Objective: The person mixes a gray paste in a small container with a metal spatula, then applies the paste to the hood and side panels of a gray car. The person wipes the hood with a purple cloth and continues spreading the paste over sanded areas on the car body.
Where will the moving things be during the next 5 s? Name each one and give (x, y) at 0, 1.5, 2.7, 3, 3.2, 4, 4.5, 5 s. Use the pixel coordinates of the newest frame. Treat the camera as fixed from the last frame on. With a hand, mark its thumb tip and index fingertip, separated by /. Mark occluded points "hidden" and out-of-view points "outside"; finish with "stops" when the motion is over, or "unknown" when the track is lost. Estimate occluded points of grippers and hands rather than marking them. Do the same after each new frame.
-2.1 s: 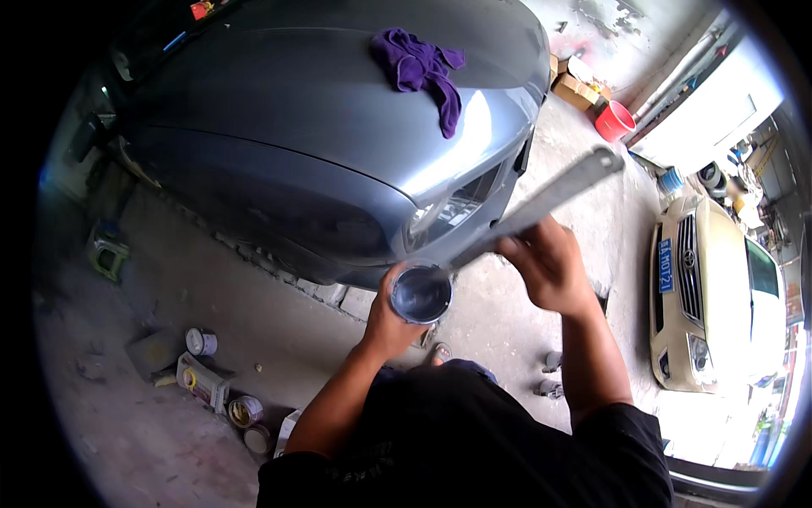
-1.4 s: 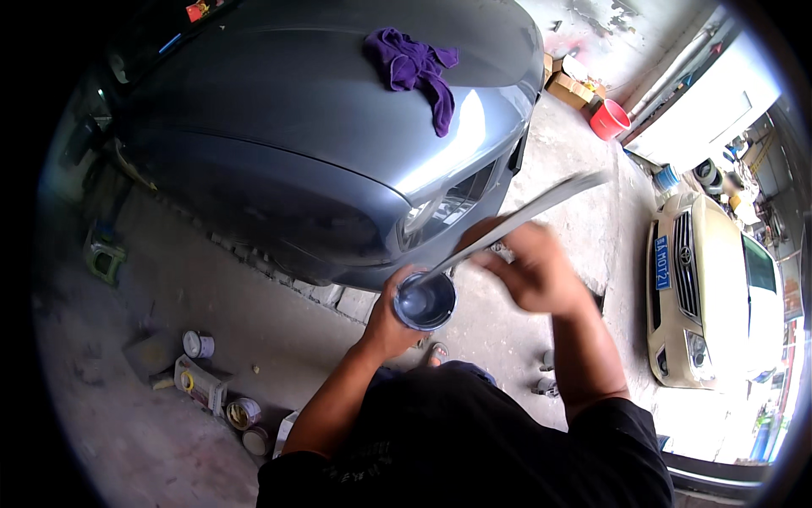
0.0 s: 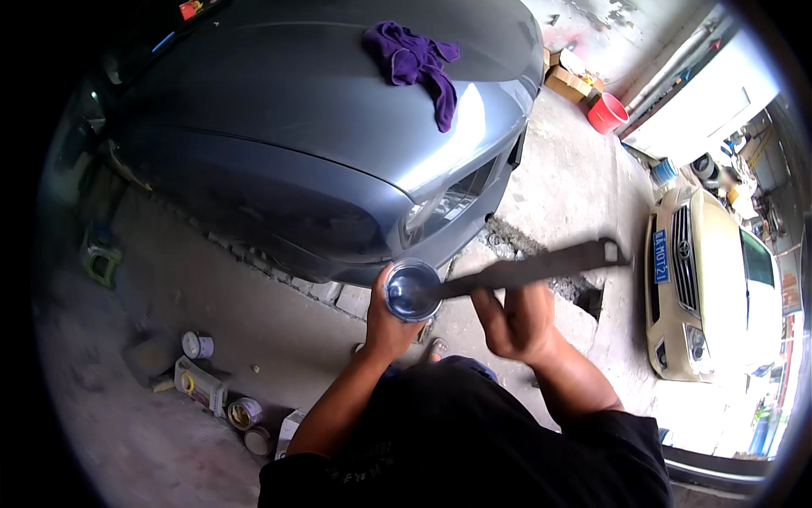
small clear cup of gray paste: (412, 291) (417, 298) (387, 277) (393, 269) (396, 258) (398, 237) stops
long flat metal spatula: (527, 269) (437, 245) (495, 204) (483, 208) (498, 173) (469, 177) (458, 172) (454, 170)
left hand: (430, 311)/(391, 264) (434, 317)/(402, 262) (403, 294)/(362, 249) (408, 285)/(366, 241) (414, 274)/(368, 237) (418, 252)/(365, 223) (420, 243)/(365, 220) (422, 243)/(368, 223)
right hand: (484, 283)/(486, 271) (447, 279)/(455, 267) (472, 227)/(477, 213) (469, 223)/(473, 213) (487, 190)/(487, 188) (503, 161)/(498, 157) (493, 153)/(489, 150) (486, 151)/(486, 154)

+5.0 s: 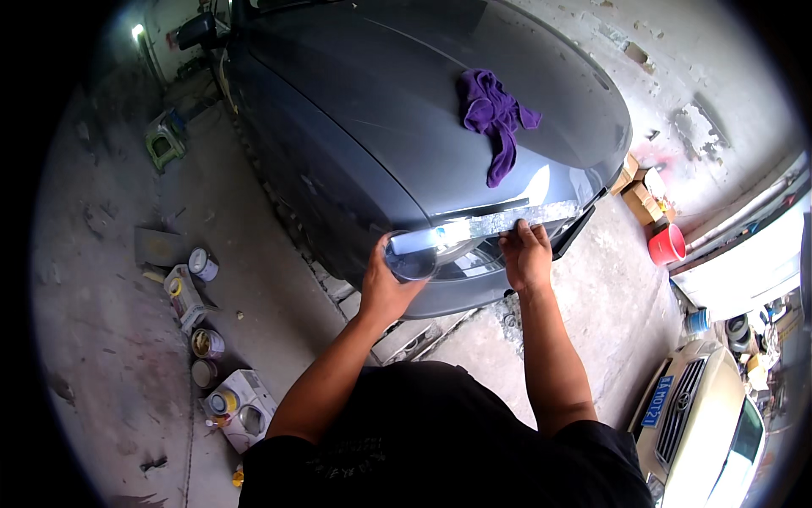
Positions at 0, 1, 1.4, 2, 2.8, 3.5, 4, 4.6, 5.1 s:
small clear cup of gray paste: (411, 257) (393, 262) (370, 247) (366, 236) (374, 289) (344, 281) (320, 257) (343, 288) (334, 307)
long flat metal spatula: (486, 226) (480, 246) (450, 267) (442, 268) (358, 175) (303, 190) (345, 165) (359, 203) (372, 233)
left hand: (426, 275)/(390, 235) (400, 286)/(377, 231) (378, 272)/(356, 216) (374, 260)/(354, 207) (378, 312)/(390, 260) (354, 314)/(354, 250) (310, 291)/(338, 235) (347, 212)/(380, 186) (378, 270)/(420, 258)
right hand: (522, 221)/(521, 223) (470, 251)/(478, 241) (486, 275)/(486, 272) (478, 287)/(478, 289) (368, 214)/(379, 203) (331, 296)/(368, 263) (303, 267)/(344, 252) (336, 296)/(372, 286) (330, 307)/(362, 311)

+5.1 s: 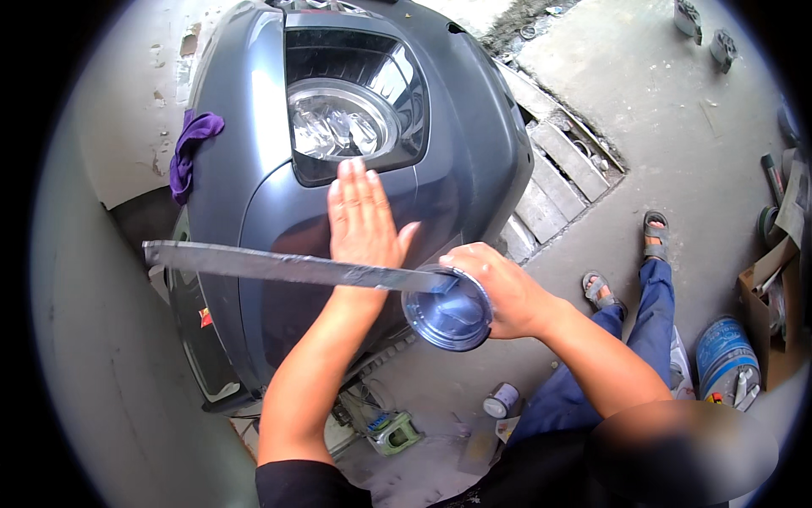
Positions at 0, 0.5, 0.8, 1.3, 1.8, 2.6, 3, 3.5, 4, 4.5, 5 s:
small clear cup of gray paste: (447, 307) (439, 310) (447, 297) (430, 274) (392, 275) (386, 242) (385, 235) (389, 235) (382, 236) (341, 250) (324, 260)
long flat metal spatula: (298, 268) (290, 272) (300, 261) (292, 245) (276, 245) (267, 263) (260, 264) (251, 267) (231, 274) (238, 289) (247, 299)
left hand: (416, 223)/(370, 169) (374, 238)/(333, 186) (425, 219)/(389, 169) (329, 293)/(322, 256) (256, 281)/(254, 266) (225, 271)/(232, 272) (202, 280)/(210, 280) (197, 281)/(205, 282) (183, 289)/(193, 288) (192, 309)/(201, 307) (209, 323)/(217, 320)
right hand: (460, 307)/(444, 260) (463, 305)/(438, 266) (468, 288)/(445, 249) (456, 270)/(426, 230) (422, 276)/(386, 240) (412, 262)/(395, 210) (407, 255)/(393, 202) (407, 259)/(391, 207) (399, 261)/(380, 206) (356, 276)/(338, 220) (348, 286)/(319, 231)

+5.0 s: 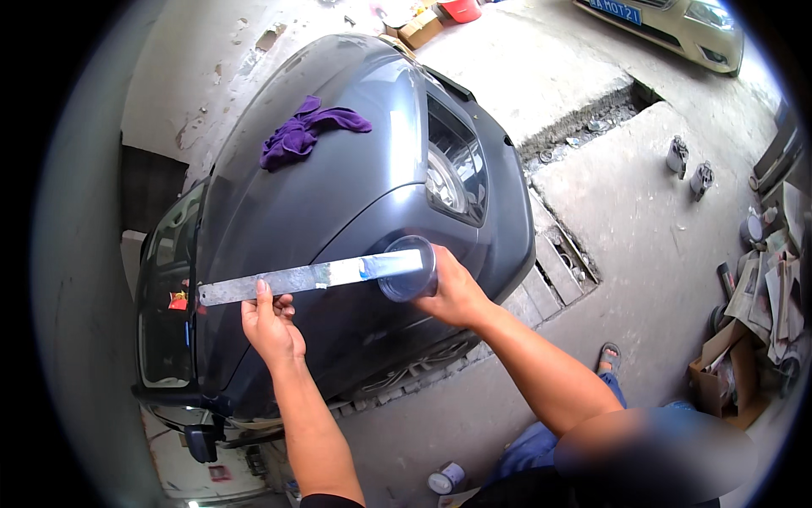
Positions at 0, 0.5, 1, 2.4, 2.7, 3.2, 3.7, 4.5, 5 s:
small clear cup of gray paste: (407, 268) (399, 272) (402, 307) (439, 363) (488, 332) (474, 274) (439, 263) (417, 265) (411, 266)
long flat metal spatula: (310, 278) (307, 288) (283, 280) (328, 311) (357, 264) (421, 158) (460, 146) (448, 173) (449, 174)
left hand: (258, 282)/(264, 285) (257, 295)/(264, 298) (277, 285)/(283, 291) (481, 376)/(426, 335) (511, 348)/(474, 308) (505, 281)/(440, 268) (471, 254)/(407, 264) (445, 258)/(388, 270) (440, 259)/(380, 269)
right hand: (416, 296)/(416, 244) (410, 297)/(407, 246) (410, 329)/(399, 281) (478, 353)/(444, 299) (388, 290)/(386, 255) (428, 186)/(443, 170) (460, 114)/(461, 119) (465, 125)/(465, 131) (468, 125)/(469, 130)

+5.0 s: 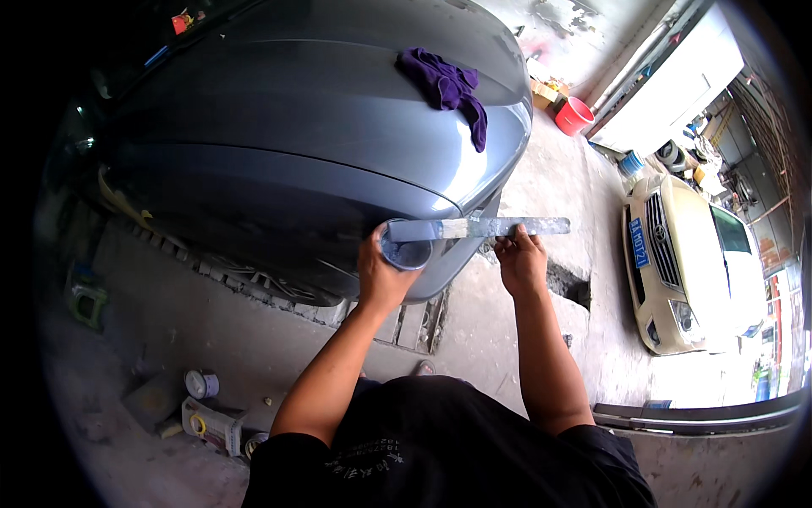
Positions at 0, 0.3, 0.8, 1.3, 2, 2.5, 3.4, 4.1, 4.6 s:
small clear cup of gray paste: (405, 245) (408, 248) (447, 262) (457, 251) (450, 241) (451, 243) (469, 287) (281, 380) (198, 351)
long flat metal spatula: (480, 227) (486, 228) (529, 214) (513, 199) (490, 188) (491, 187) (469, 219) (200, 356) (132, 329)
left hand: (423, 262)/(386, 224) (424, 265)/(390, 226) (455, 276)/(430, 240) (470, 260)/(436, 240) (468, 248)/(426, 238) (468, 249)/(427, 239) (486, 292)/(453, 273) (302, 379)/(274, 365) (207, 355)/(191, 346)
right hand: (522, 226)/(518, 227) (529, 226)/(524, 226) (521, 221)/(521, 212) (535, 181)/(528, 180) (518, 168)/(513, 169) (518, 166)/(512, 167) (478, 245)/(476, 223) (217, 364)/(204, 346) (140, 333)/(136, 323)

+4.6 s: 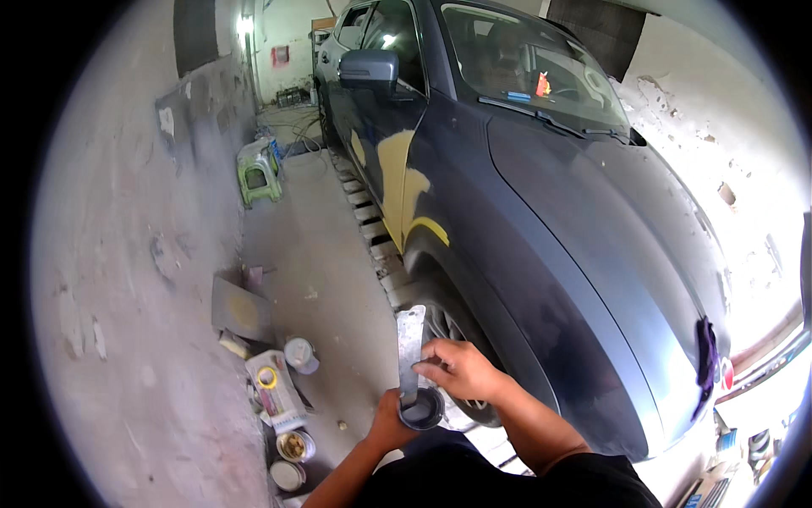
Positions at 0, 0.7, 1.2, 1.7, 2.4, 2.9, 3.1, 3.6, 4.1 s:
small clear cup of gray paste: (421, 408) (374, 259) (363, 195) (359, 135) (372, 89) (374, 88) (375, 88) (352, 133) (302, 166)
long flat metal spatula: (410, 356) (401, 196) (408, 150) (397, 98) (415, 77) (419, 75) (420, 74) (374, 85) (310, 121)
left hand: (430, 419)/(417, 397) (382, 274)/(377, 245) (367, 209)/(365, 178) (365, 147)/(352, 121) (378, 95)/(365, 81) (380, 93)/(366, 82) (381, 93)/(367, 82) (360, 141)/(350, 124) (305, 171)/(304, 158)
right hand: (418, 369)/(424, 358) (394, 211)/(402, 209) (400, 155)/(405, 159) (396, 100)/(398, 104) (437, 71)/(437, 73) (443, 69)/(441, 71) (444, 68)/(442, 70) (364, 94)/(367, 92) (305, 126)/(310, 125)

